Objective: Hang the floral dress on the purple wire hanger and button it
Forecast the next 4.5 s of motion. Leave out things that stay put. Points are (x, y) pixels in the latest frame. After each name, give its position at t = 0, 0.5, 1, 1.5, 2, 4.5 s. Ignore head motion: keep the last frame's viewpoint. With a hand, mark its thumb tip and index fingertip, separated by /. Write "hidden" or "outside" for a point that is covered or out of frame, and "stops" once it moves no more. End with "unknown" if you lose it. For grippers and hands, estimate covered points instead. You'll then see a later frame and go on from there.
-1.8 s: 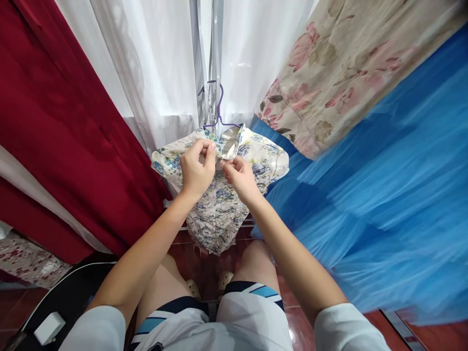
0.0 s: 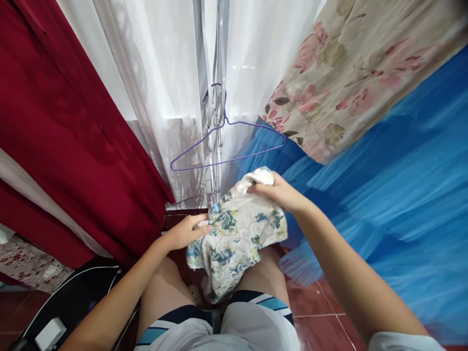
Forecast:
white dress with blue flowers: (233, 232) (208, 203) (215, 196) (233, 194) (227, 200) (203, 203)
purple wire hanger: (227, 139) (227, 139) (225, 141) (223, 135) (224, 131) (209, 134)
left hand: (212, 230)/(214, 227) (171, 165)/(170, 169) (181, 150)/(192, 143) (184, 144)/(187, 146) (188, 142)/(187, 148) (165, 192)/(171, 180)
right hand: (249, 190)/(250, 187) (235, 164)/(242, 171) (253, 175)/(262, 152) unknown

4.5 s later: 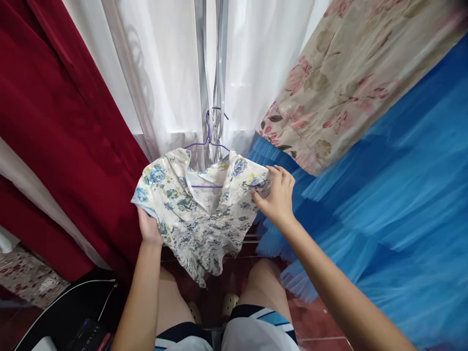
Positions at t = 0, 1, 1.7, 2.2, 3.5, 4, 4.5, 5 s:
white dress with blue flowers: (203, 213) (190, 214) (203, 212) (207, 212) (210, 270) (241, 238) (214, 211) (212, 202)
left hand: (167, 201)/(173, 190) (168, 230)/(159, 225) (210, 246)/(211, 245) (200, 195)/(201, 181) (218, 213)/(220, 213) (212, 251)/(217, 250) (161, 198)/(164, 201) (163, 156)/(168, 161)
right hand: (254, 191)/(266, 172) (209, 227)/(208, 236) (206, 175)/(204, 183) (215, 168)/(213, 179) (212, 244)/(209, 243) (266, 165)/(267, 164) (234, 168)/(229, 164) unknown

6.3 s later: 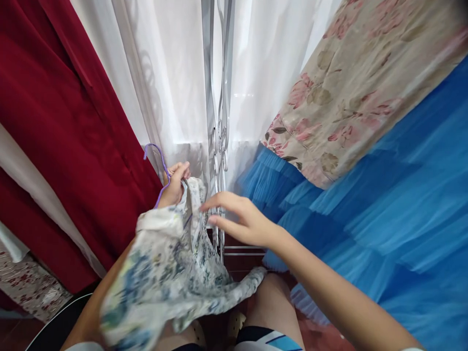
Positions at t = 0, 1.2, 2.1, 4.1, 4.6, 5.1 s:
white dress with blue flowers: (175, 268) (223, 233) (217, 223) (227, 206) stops
purple wire hanger: (165, 187) (244, 158) (229, 160) stops
right hand: (213, 227)/(202, 212) (277, 198)/(284, 173) (221, 240)/(221, 242) unknown

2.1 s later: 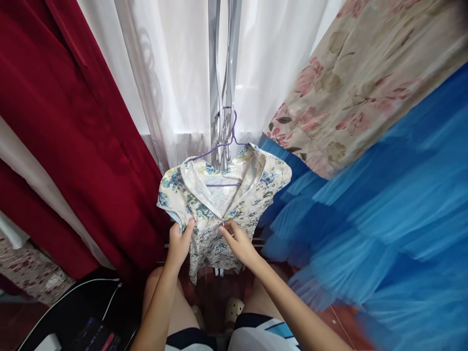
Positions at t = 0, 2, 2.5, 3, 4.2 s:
white dress with blue flowers: (218, 214) (228, 198) (228, 198) (228, 198) (221, 199)

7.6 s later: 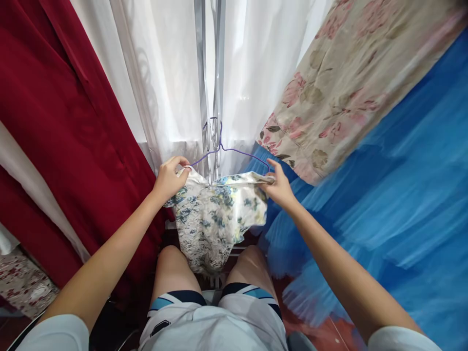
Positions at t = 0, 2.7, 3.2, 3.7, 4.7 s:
white dress with blue flowers: (214, 214) (207, 229) (198, 236) (198, 228) (207, 212)
purple wire hanger: (222, 160) (211, 155) (199, 161) stops
right hand: (255, 184)/(264, 162) (247, 233)/(242, 238) (213, 237)/(216, 239) (217, 233)/(216, 244) (215, 161)/(214, 162)

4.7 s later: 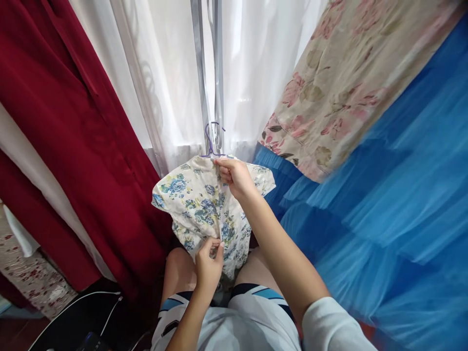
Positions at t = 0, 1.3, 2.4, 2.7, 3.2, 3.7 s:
white dress with blue flowers: (212, 213) (234, 222) (233, 211) (219, 216) (214, 203) (216, 212)
left hand: (221, 243)/(221, 244) (190, 199)/(190, 204) (202, 203)/(205, 203) (176, 204)/(177, 207) (158, 163)/(163, 162) (177, 158)/(173, 167)
right hand: (218, 162)/(217, 163) (246, 219)/(248, 224) (252, 159)/(253, 163) (236, 170)/(235, 171) (237, 169)/(236, 170) unknown

